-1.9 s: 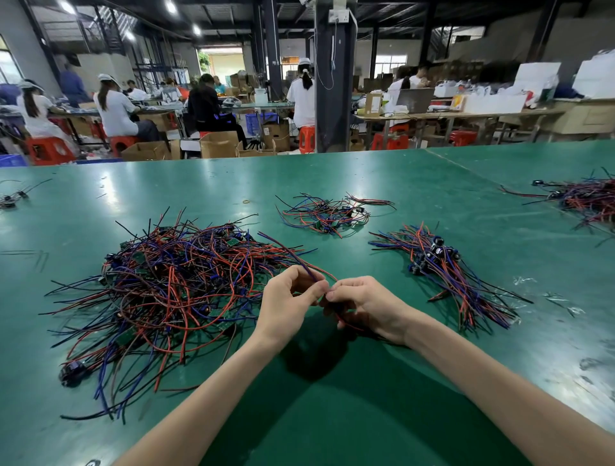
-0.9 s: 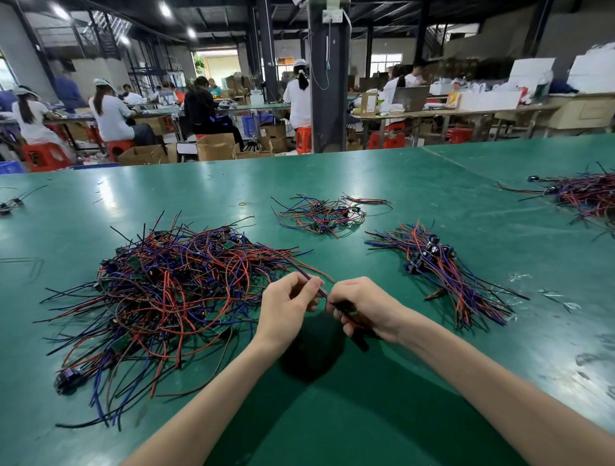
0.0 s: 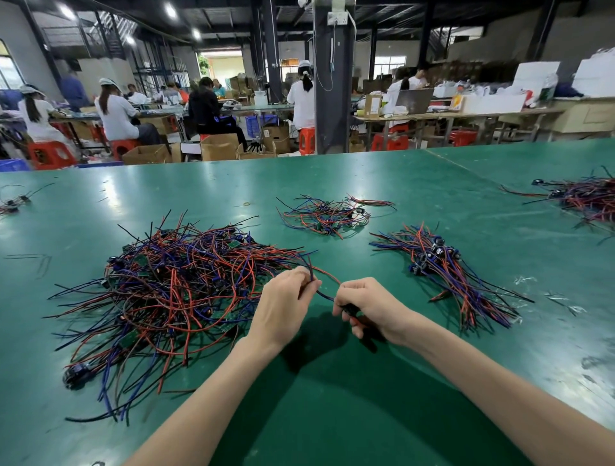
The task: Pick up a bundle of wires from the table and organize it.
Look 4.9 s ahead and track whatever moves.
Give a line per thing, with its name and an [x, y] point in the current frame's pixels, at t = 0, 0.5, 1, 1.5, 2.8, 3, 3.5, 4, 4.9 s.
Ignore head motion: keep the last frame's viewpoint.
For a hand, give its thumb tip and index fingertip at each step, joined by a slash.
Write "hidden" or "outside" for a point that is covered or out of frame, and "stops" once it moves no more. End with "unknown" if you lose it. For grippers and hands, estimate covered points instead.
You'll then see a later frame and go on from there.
left hand: [315, 279]/[307, 287] [307, 276]/[299, 289] [293, 271]/[290, 287] [283, 264]/[282, 283] [282, 251]/[281, 267] [281, 252]/[278, 271] [275, 248]/[282, 262] [283, 255]/[285, 265] [276, 254]/[284, 267]
right hand: [338, 305]/[336, 314] [341, 305]/[341, 315] stops

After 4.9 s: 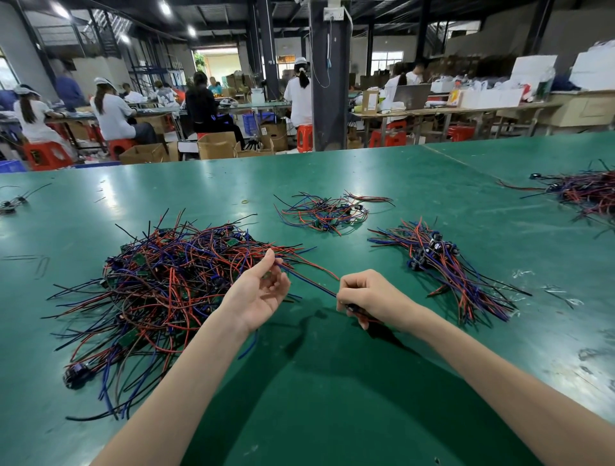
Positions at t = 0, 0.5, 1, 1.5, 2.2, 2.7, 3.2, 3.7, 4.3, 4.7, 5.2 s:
red and blue wire bundle with black connector: [354, 307] [352, 309] [350, 308] [343, 310] [349, 305] [346, 307] [343, 290] [344, 269] [340, 274] [338, 276] [342, 271]
left hand: [274, 250]/[282, 264] [294, 262]/[298, 277] [269, 249]/[266, 263] [277, 257]/[273, 272] [268, 247]/[270, 263] [269, 249]/[277, 264] [298, 267]/[309, 270] [343, 292]/[348, 297] [340, 294]/[349, 300] [345, 297]/[355, 300] [345, 301]/[356, 302]
right hand: [339, 300]/[343, 309] [337, 299]/[340, 310] [332, 301]/[339, 310] [326, 305]/[337, 312] [334, 298]/[335, 310] [330, 302]/[330, 313] [326, 276]/[330, 291] [331, 277]/[332, 270] [334, 289]/[328, 273] [333, 289]/[330, 277] [334, 284]/[337, 268]

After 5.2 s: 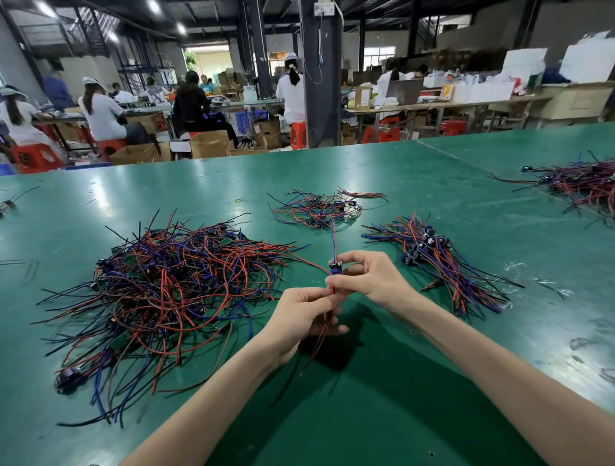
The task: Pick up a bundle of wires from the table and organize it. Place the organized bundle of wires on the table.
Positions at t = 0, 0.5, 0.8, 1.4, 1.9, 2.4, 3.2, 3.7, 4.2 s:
red and blue wire bundle with black connector: [335, 268] [337, 266] [347, 256] [356, 240] [375, 235] [376, 236] [369, 245] [363, 242] [383, 230]
left hand: [339, 298]/[349, 299] [335, 293]/[342, 304] [339, 292]/[350, 294] [339, 291]/[344, 309] [342, 285]/[353, 299] [348, 299]/[362, 303] [354, 296]/[366, 306] [349, 301]/[356, 313] [347, 305]/[358, 317]
right hand: [327, 282]/[330, 265] [326, 278]/[329, 261] [335, 268]/[340, 257] [344, 249]/[347, 241] [360, 243]/[366, 239] [362, 245]/[366, 241] [356, 253]/[359, 250] [351, 251]/[355, 242] [369, 237]/[372, 228]

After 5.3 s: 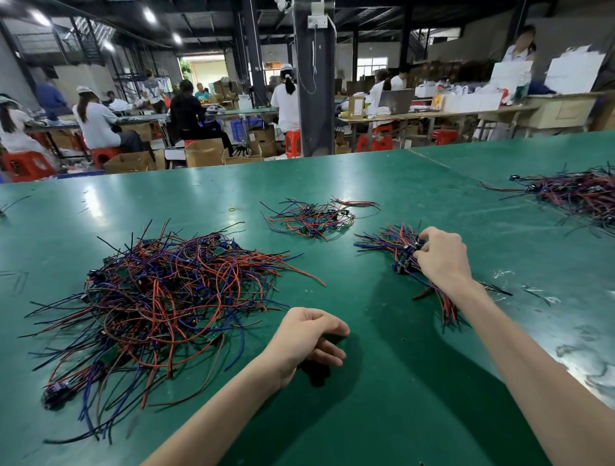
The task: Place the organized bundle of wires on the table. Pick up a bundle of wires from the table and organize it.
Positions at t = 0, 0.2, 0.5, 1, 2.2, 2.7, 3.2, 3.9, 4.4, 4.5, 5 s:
red and blue wire bundle with black connector: hidden hidden hidden hidden hidden [206, 218] [287, 269] [304, 263] [315, 273] [319, 278] [312, 283]
left hand: [338, 324]/[347, 333] [338, 323]/[348, 333] [337, 324]/[346, 333] [268, 248]/[260, 265] [219, 255]/[228, 244] [215, 213]/[213, 213] [281, 266]/[285, 256] [296, 260]/[300, 246] [308, 272]/[313, 261] [313, 278]/[315, 265] [305, 276]/[309, 268]
right hand: [422, 253]/[422, 240] [433, 255]/[428, 244] [407, 262]/[401, 248] [347, 277]/[357, 280] [350, 278]/[340, 269] [347, 278]/[339, 270] [347, 277]/[335, 271] [349, 277]/[342, 267] [337, 279]/[330, 268] [331, 280]/[326, 272] [310, 295]/[308, 286]

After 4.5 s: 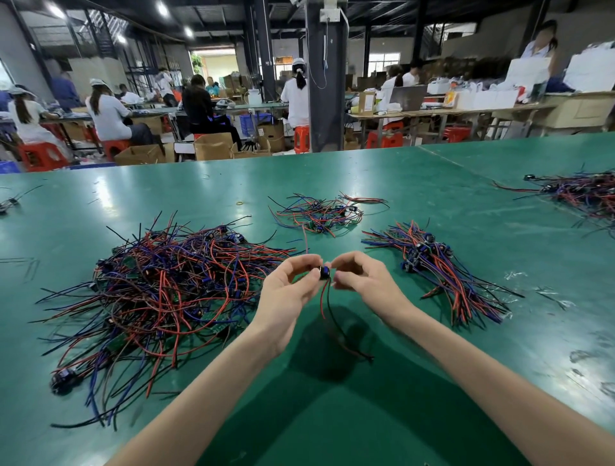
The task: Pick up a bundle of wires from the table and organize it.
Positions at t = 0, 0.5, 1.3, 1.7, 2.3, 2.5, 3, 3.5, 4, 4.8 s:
red and blue wire bundle with black connector: [324, 273] [317, 278] [313, 278] [321, 281] [326, 280] [328, 280] [334, 285] [335, 286] [339, 288] [344, 291]
left hand: [319, 273]/[321, 260] [311, 271]/[314, 263] [299, 267]/[287, 251] [307, 270]/[309, 264] [310, 269]/[305, 266] [310, 268]/[307, 264] [311, 268]/[313, 266] [313, 270]/[314, 269] [286, 254]/[288, 255] [293, 250]/[291, 257]
right hand: [336, 275]/[332, 268] [315, 290]/[313, 281] [323, 283]/[317, 294] [313, 290]/[318, 287] [324, 279]/[325, 288] [323, 278]/[321, 288] [330, 281]/[329, 292] [329, 282]/[332, 294] [327, 283]/[331, 297] [334, 284]/[336, 297]

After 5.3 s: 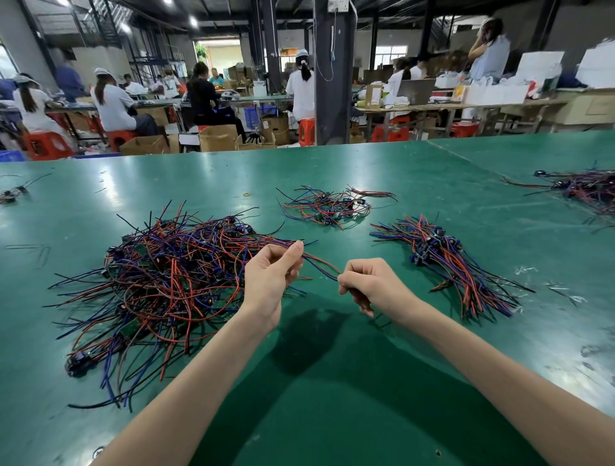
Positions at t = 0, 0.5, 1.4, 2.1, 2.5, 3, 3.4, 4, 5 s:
red and blue wire bundle with black connector: [353, 287] [355, 284] [358, 284] [362, 283] [360, 283] [364, 281] [362, 282] [352, 289] [354, 285]
left hand: [300, 243]/[291, 255] [287, 237]/[292, 242] [277, 234]/[283, 237] [284, 234]/[292, 235] [273, 237]/[282, 236] [313, 247]/[326, 245] [307, 245]/[320, 243] [270, 234]/[274, 237] [272, 233]/[278, 233]
right hand: [340, 282]/[343, 294] [343, 277]/[346, 289] [345, 276]/[351, 289] [351, 277]/[356, 289] [347, 277]/[353, 289] [352, 276]/[357, 287] [352, 277]/[357, 288] [340, 283]/[345, 295] [339, 278]/[344, 291]

